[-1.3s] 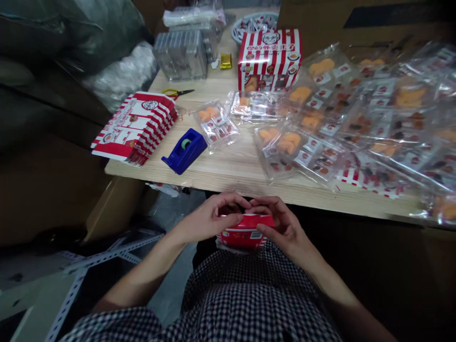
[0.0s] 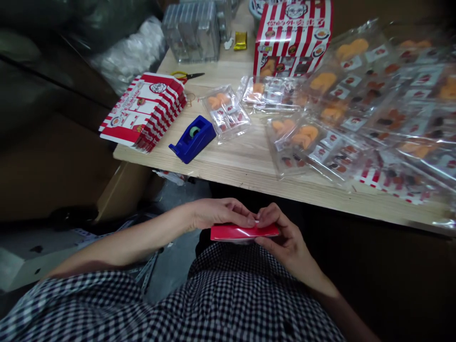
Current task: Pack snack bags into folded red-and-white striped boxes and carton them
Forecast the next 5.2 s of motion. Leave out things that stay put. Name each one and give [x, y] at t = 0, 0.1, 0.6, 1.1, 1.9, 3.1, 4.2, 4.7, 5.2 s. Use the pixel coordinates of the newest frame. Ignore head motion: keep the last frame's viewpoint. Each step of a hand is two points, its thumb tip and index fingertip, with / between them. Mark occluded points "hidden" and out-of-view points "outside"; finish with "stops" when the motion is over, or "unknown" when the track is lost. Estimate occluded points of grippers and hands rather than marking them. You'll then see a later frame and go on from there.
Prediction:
red-and-white striped box: [244, 233] [243, 235] [243, 236] [249, 219] [255, 236] [254, 203] [248, 197] [254, 182] [261, 225]
left hand: [258, 227]/[259, 230] [257, 231]/[259, 230] [257, 221]/[255, 227] [230, 203]/[238, 188] [181, 145]/[178, 150] [244, 203]/[224, 173] [233, 179]/[235, 166] [273, 163]/[288, 154] [297, 150]/[323, 134]
right hand: [258, 236]/[262, 230] [260, 235]/[263, 230] [260, 236]/[258, 227] [265, 202]/[259, 191] [266, 206]/[261, 194] [269, 221]/[262, 212] [299, 184]/[293, 171] [298, 182]/[292, 164] [301, 217]/[288, 200]

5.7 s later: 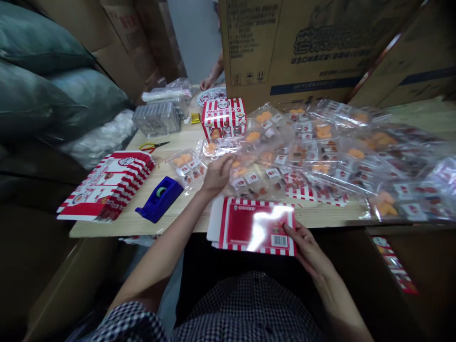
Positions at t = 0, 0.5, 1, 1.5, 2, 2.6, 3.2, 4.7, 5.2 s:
red-and-white striped box: [255, 226] [210, 216] [256, 186] [298, 176] [221, 222] [220, 230] [225, 231] [212, 242] [223, 232]
clear snack bag: [255, 177] [69, 181] [126, 238] [109, 236] [99, 251] [148, 227] [168, 224] [169, 236] [215, 217]
left hand: [233, 163]/[238, 159] [130, 219]/[130, 211] [162, 257]/[158, 252] [157, 244]/[150, 241] [142, 253]/[138, 247] [167, 237]/[162, 233] [172, 240]/[171, 237] [164, 248]/[162, 228] [185, 245]/[168, 213]
right hand: [284, 224]/[277, 215] [237, 206]/[234, 202] [273, 193]/[269, 188] [281, 208]/[273, 195] [241, 219]/[249, 198] [231, 247]/[214, 212] [232, 247]/[218, 217] [223, 261]/[212, 226] [224, 258]/[241, 217]

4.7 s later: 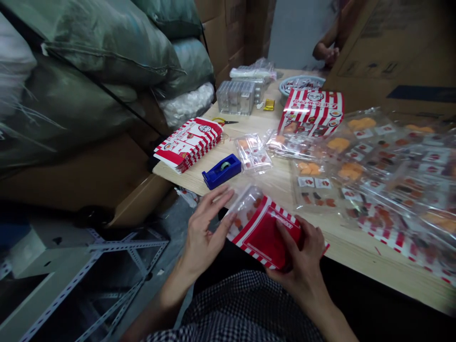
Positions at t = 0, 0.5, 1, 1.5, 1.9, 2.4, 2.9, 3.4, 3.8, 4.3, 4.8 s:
red-and-white striped box: [269, 234] [285, 231] [347, 205] [276, 275] [268, 275] [271, 263] [267, 276] [268, 273] [270, 278] stops
clear snack bag: [246, 209] [279, 212] [348, 202] [283, 243] [271, 243] [274, 237] [270, 242] hidden hidden hidden hidden
left hand: [235, 216]/[240, 198] [261, 226]/[260, 189] [308, 205]/[314, 192] [261, 225]/[271, 230] [255, 236]/[253, 234] [261, 228]/[261, 225] [254, 234]/[261, 229] [262, 235]/[269, 226] [258, 229]/[268, 231] [264, 233]/[272, 231] [265, 236]/[271, 233]
right hand: [270, 256]/[282, 220] [273, 254]/[321, 227] [411, 225]/[386, 192] [310, 246]/[300, 239] [308, 241]/[291, 241] [296, 238]/[286, 225] [296, 244]/[287, 235] [294, 245]/[288, 236] [292, 246]/[283, 239] [290, 244]/[282, 236] [285, 239]/[280, 238]

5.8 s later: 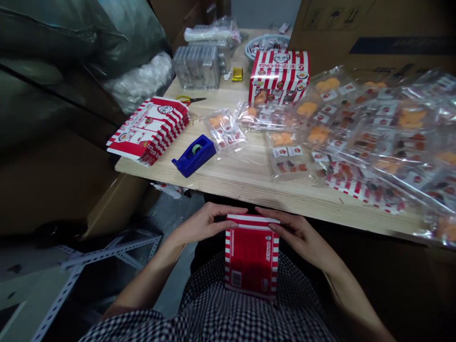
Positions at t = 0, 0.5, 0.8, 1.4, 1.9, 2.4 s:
red-and-white striped box: [252, 256] [255, 255] [254, 254] [253, 252] [257, 247] [246, 216]
left hand: [237, 226]/[248, 210] [241, 221]/[249, 209] [230, 210]/[238, 201] [180, 158]/[179, 163] [173, 171]/[172, 176] [240, 217]/[220, 190]
right hand: [271, 226]/[259, 210] [273, 224]/[261, 217] [265, 220]/[258, 216] [268, 223]/[262, 218] [277, 222]/[272, 215] [257, 235]/[245, 227]

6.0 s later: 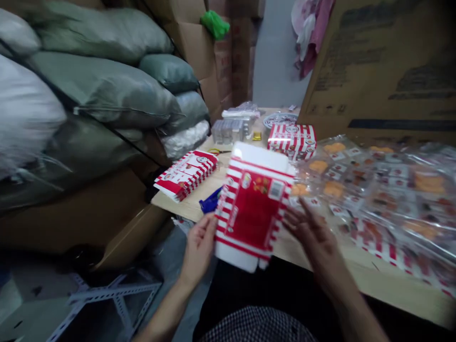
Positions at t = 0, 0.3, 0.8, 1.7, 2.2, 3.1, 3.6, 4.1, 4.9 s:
red-and-white striped box: [252, 207] [284, 254] [297, 257] [289, 285] [280, 292] [283, 305] [285, 297] [290, 305] [298, 313]
left hand: [216, 218]/[223, 211] [268, 256]/[260, 232] [295, 274]/[286, 253] [267, 246]/[261, 227] [264, 244]/[268, 246] [268, 250]/[266, 259] [272, 240]/[273, 231] [272, 243]/[276, 237] [284, 243]/[288, 246]

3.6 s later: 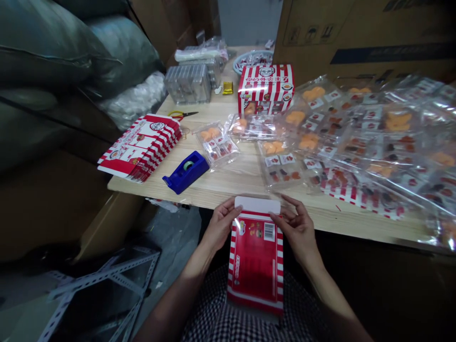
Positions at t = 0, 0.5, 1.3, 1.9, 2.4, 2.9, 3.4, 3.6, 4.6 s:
red-and-white striped box: [256, 256] [259, 264] [266, 270] [262, 273] [264, 278] [260, 269] [269, 218] [273, 216] hidden
left hand: [242, 208]/[245, 197] [243, 211]/[248, 204] [254, 210]/[259, 210] [254, 215]/[251, 218] [249, 236]/[258, 224] [245, 217]/[253, 212] [266, 204]/[269, 188] [264, 209]/[271, 201] [168, 177]/[168, 182]
right hand: [273, 215]/[281, 200] [274, 214]/[270, 208] [277, 215]/[268, 209] [270, 216]/[265, 218] [283, 238]/[270, 225] [278, 224]/[273, 216] [300, 194]/[295, 181] [306, 198]/[302, 186] unknown

